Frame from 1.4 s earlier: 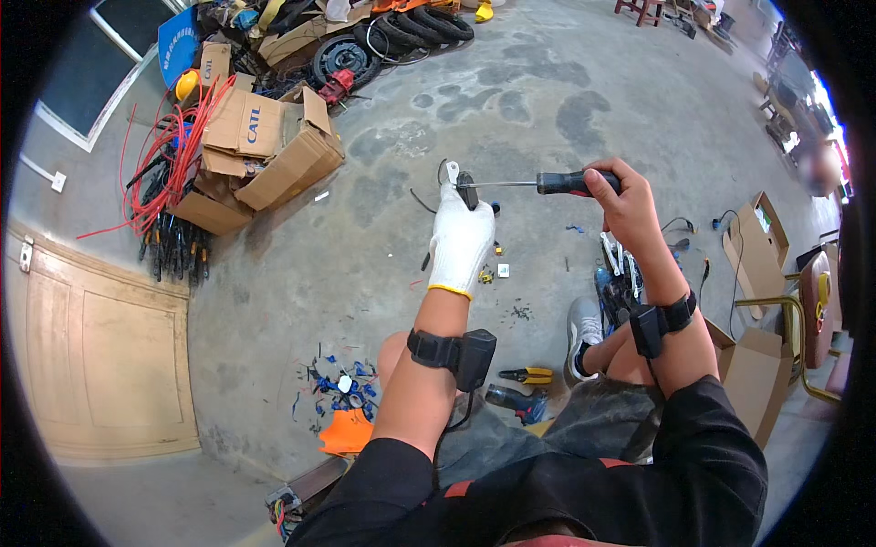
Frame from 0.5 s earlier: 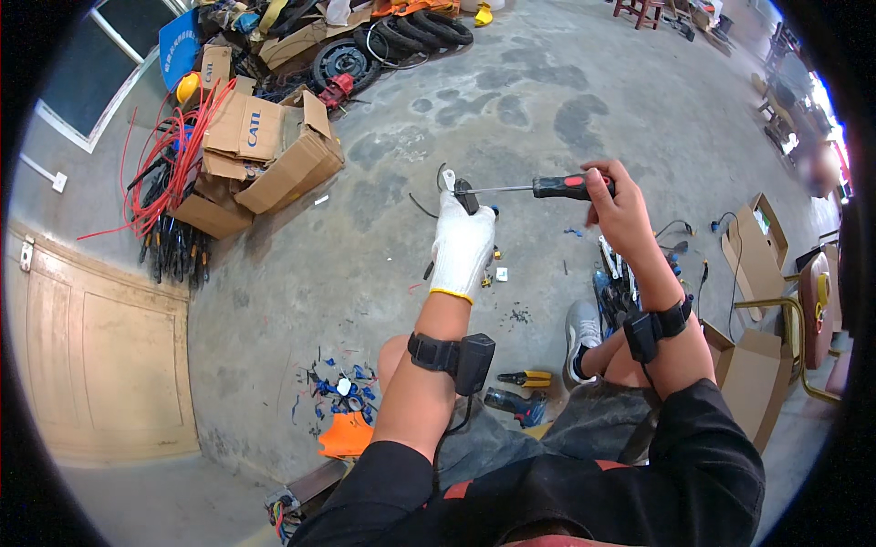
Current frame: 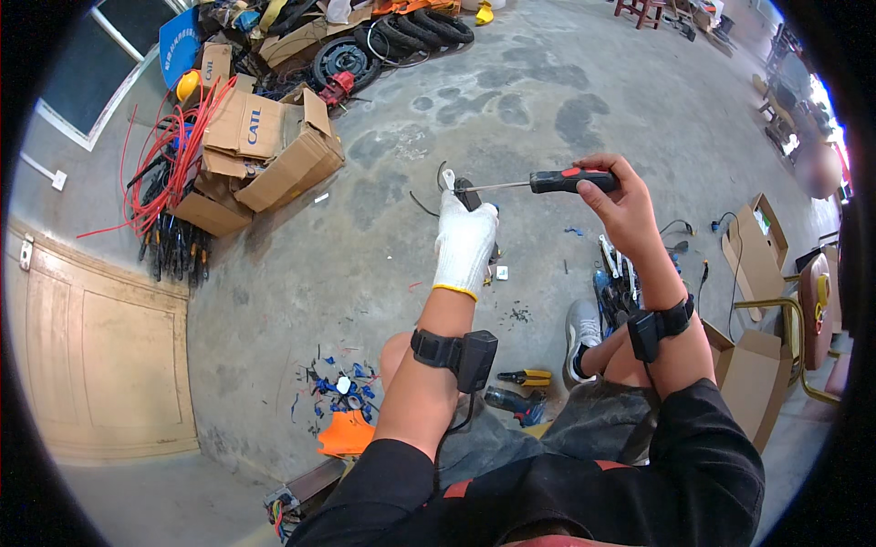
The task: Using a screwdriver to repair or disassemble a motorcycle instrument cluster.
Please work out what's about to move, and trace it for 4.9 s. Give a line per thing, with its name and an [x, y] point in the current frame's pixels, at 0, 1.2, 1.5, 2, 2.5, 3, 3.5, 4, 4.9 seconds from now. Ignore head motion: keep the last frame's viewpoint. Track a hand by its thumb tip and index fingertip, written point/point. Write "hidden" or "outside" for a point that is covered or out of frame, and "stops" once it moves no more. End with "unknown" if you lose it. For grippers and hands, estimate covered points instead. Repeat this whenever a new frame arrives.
black and red screwdriver: [543, 182] [550, 192] [548, 186] [550, 188] [557, 182] [597, 170] hidden hidden hidden
black oval instrument cluster: [467, 194] [467, 199] [469, 198] [471, 198] [472, 198] [480, 182] [457, 189] [396, 200] [440, 173]
left hand: [488, 213]/[465, 200] [481, 212]/[465, 197] [493, 219]/[472, 205] [496, 223]/[478, 214] [497, 216]/[483, 203] [501, 195]/[492, 188] [393, 161]/[442, 152] [331, 177]/[368, 159] [377, 156]/[416, 129]
right hand: [579, 181]/[583, 163] [579, 186]/[585, 180] [583, 186]/[593, 157] [580, 197]/[587, 169] [590, 167]/[595, 167] [640, 158]/[638, 150] [521, 293]/[528, 297] [511, 339]/[518, 348] [525, 302]/[530, 306]

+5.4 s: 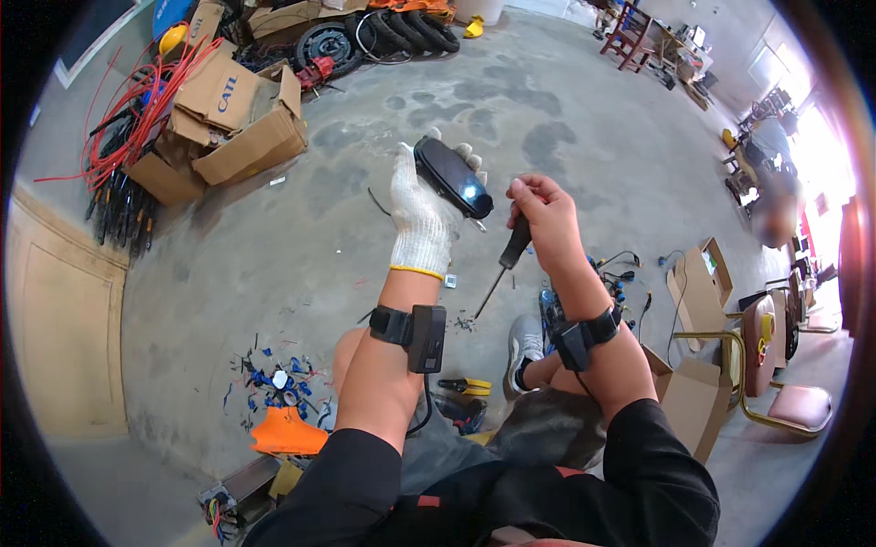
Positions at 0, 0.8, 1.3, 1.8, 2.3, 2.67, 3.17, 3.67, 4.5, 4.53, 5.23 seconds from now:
black and red screwdriver: [511, 257] hidden hidden hidden hidden [540, 245] [541, 191] [571, 175] [558, 176] [558, 175] [541, 184]
black oval instrument cluster: [453, 176] [484, 178] [482, 175] [469, 177] [468, 180] [474, 188] [474, 188] [472, 190] [473, 189] [473, 189] [454, 192]
left hand: [395, 150]/[436, 133] [447, 154]/[473, 140] [445, 153]/[470, 139] [428, 155]/[455, 144] [428, 156]/[457, 144] [428, 157]/[455, 146] [430, 159]/[457, 150] [427, 157]/[453, 150] [430, 156]/[455, 148] [430, 155]/[455, 148] [407, 157]/[437, 149]
right hand: [513, 184]/[510, 183] [497, 208]/[498, 197] [493, 209]/[493, 197] [484, 215]/[479, 199] [487, 213]/[483, 196] [563, 158]/[549, 166] [590, 157]/[604, 143] [594, 158]/[628, 144] [582, 157]/[616, 141] [581, 157]/[617, 141] [597, 156]/[591, 143]

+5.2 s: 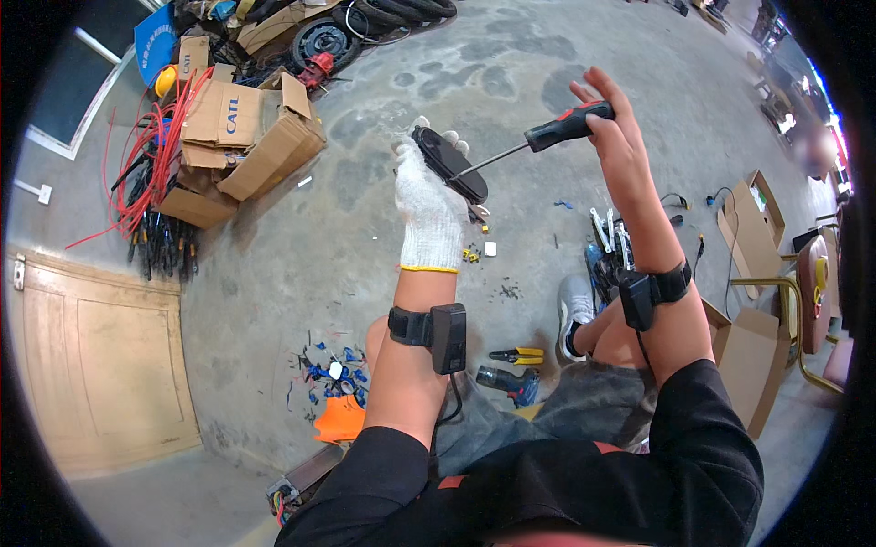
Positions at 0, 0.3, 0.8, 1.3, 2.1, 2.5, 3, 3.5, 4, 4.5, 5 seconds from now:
black and red screwdriver: [539, 138] [540, 147] [537, 151] [531, 154] [513, 146] [522, 151] [515, 158] [512, 153] [520, 153] [518, 163] [520, 163]
black oval instrument cluster: [450, 164] [448, 164] [447, 167] [440, 167] [428, 166] [435, 168] [430, 172] [430, 169] [443, 177] [434, 177] [447, 182]
left hand: [391, 140]/[423, 123] [388, 141]/[422, 125] [391, 139]/[420, 126] [382, 143]/[414, 129] [367, 144]/[396, 129] [377, 144]/[410, 131] [374, 148]/[404, 135] [372, 144]/[403, 132] [389, 147]/[416, 138] [376, 151]/[405, 141] [393, 153]/[424, 145]
right hand: [596, 95]/[589, 81] [578, 106]/[576, 116] [574, 115]/[573, 110] [565, 121]/[570, 115] [568, 110]/[558, 93] [552, 126]/[560, 115] [548, 131]/[556, 130] [550, 142]/[552, 102] [559, 122]/[567, 99] [550, 137]/[561, 134] [549, 131]/[551, 132]

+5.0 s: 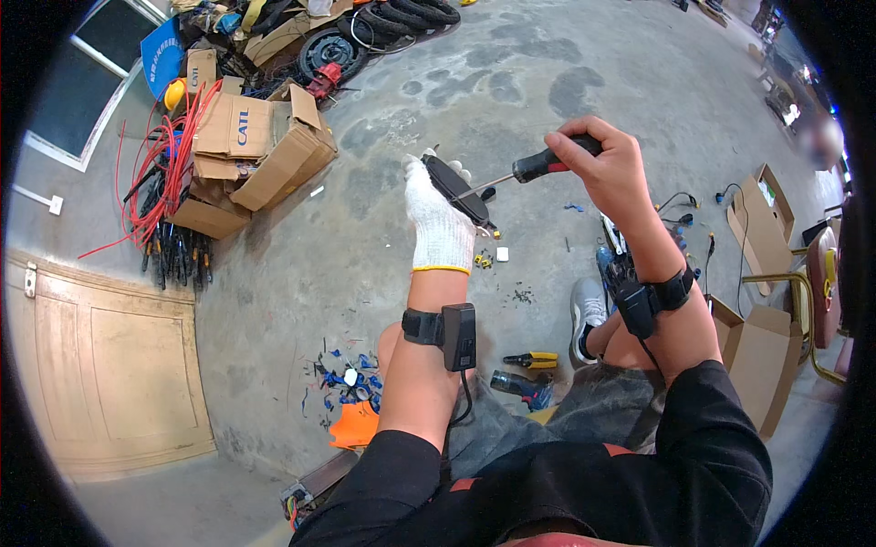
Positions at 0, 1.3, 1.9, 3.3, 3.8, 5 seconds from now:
left hand: [403, 163]/[432, 154] [407, 159]/[440, 152] [395, 161]/[426, 153] [386, 165]/[413, 157] [400, 158]/[427, 153] [389, 159]/[419, 151]
right hand: [552, 137]/[554, 138] [546, 149]/[550, 123] [545, 157]/[549, 112] [543, 163]/[551, 116] [549, 153]/[565, 142] [549, 149]/[551, 124]

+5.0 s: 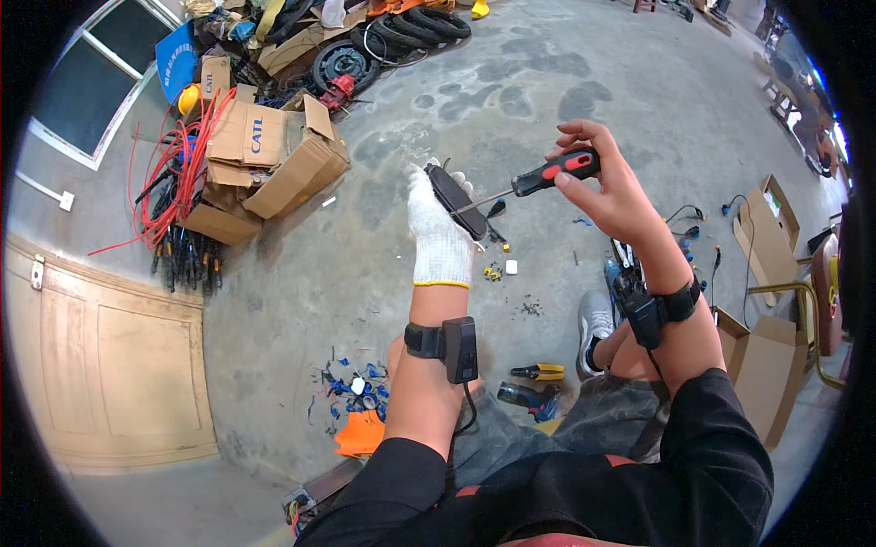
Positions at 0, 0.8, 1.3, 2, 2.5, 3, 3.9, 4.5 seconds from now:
black and red screwdriver: [526, 183] [531, 192] [530, 196] [532, 182] [530, 183] [524, 186] [604, 171] hidden
black oval instrument cluster: [457, 201] [461, 207] [472, 203] [467, 199] [462, 199] [456, 194] [471, 188] [430, 180]
left hand: [407, 170]/[436, 163] [415, 174]/[443, 171] [424, 170]/[454, 165] [416, 166]/[448, 162] [411, 168]/[442, 162] [400, 171]/[434, 161] [412, 163]/[444, 155] [369, 171]/[396, 157]
right hand: [561, 164]/[563, 140] [552, 159]/[565, 159] [559, 196]/[550, 169] [574, 160]/[580, 119] [552, 162]/[564, 158] [559, 181]/[562, 132] [636, 124]/[639, 118] [562, 287]/[564, 293]

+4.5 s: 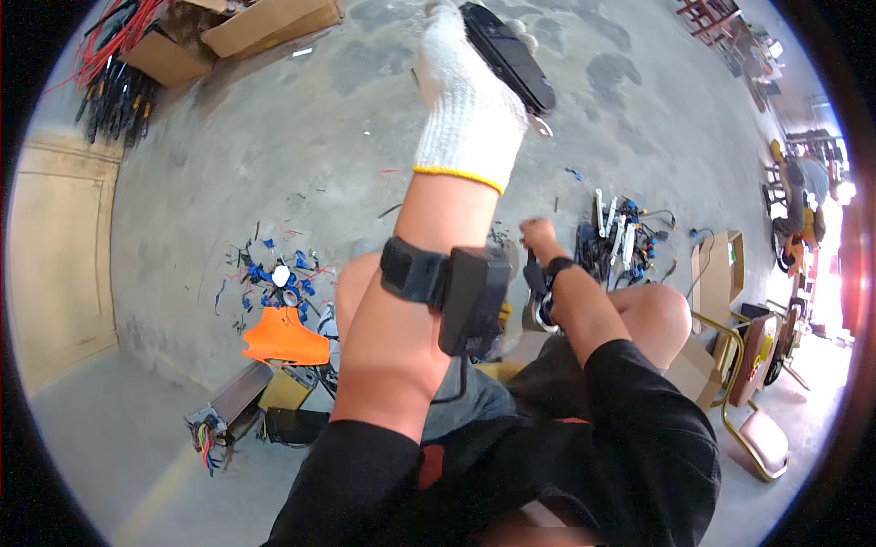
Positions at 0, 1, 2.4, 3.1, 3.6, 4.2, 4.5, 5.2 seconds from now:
black and red screwdriver: hidden hidden [632, 208] [618, 207] [613, 207] [614, 210] [611, 208] [599, 206]
black oval instrument cluster: [506, 59] [484, 46] [556, 80] [564, 79] [576, 84] [577, 83] [581, 79] [596, 58]
left hand: [428, 11]/[476, 12] [404, 10]/outside [500, 15]/[559, 23] [512, 11]/[563, 17] [527, 12]/[572, 20] [523, 7]/[583, 27] [581, 39]/[587, 45] [616, 69]/[631, 103]
right hand: [520, 226]/[519, 231] [516, 221]/[519, 224] [615, 150]/[614, 145] [601, 140]/[595, 134] [599, 141]/[594, 135] [608, 138]/[589, 128] [622, 126]/[599, 118] [611, 123]/[592, 113]

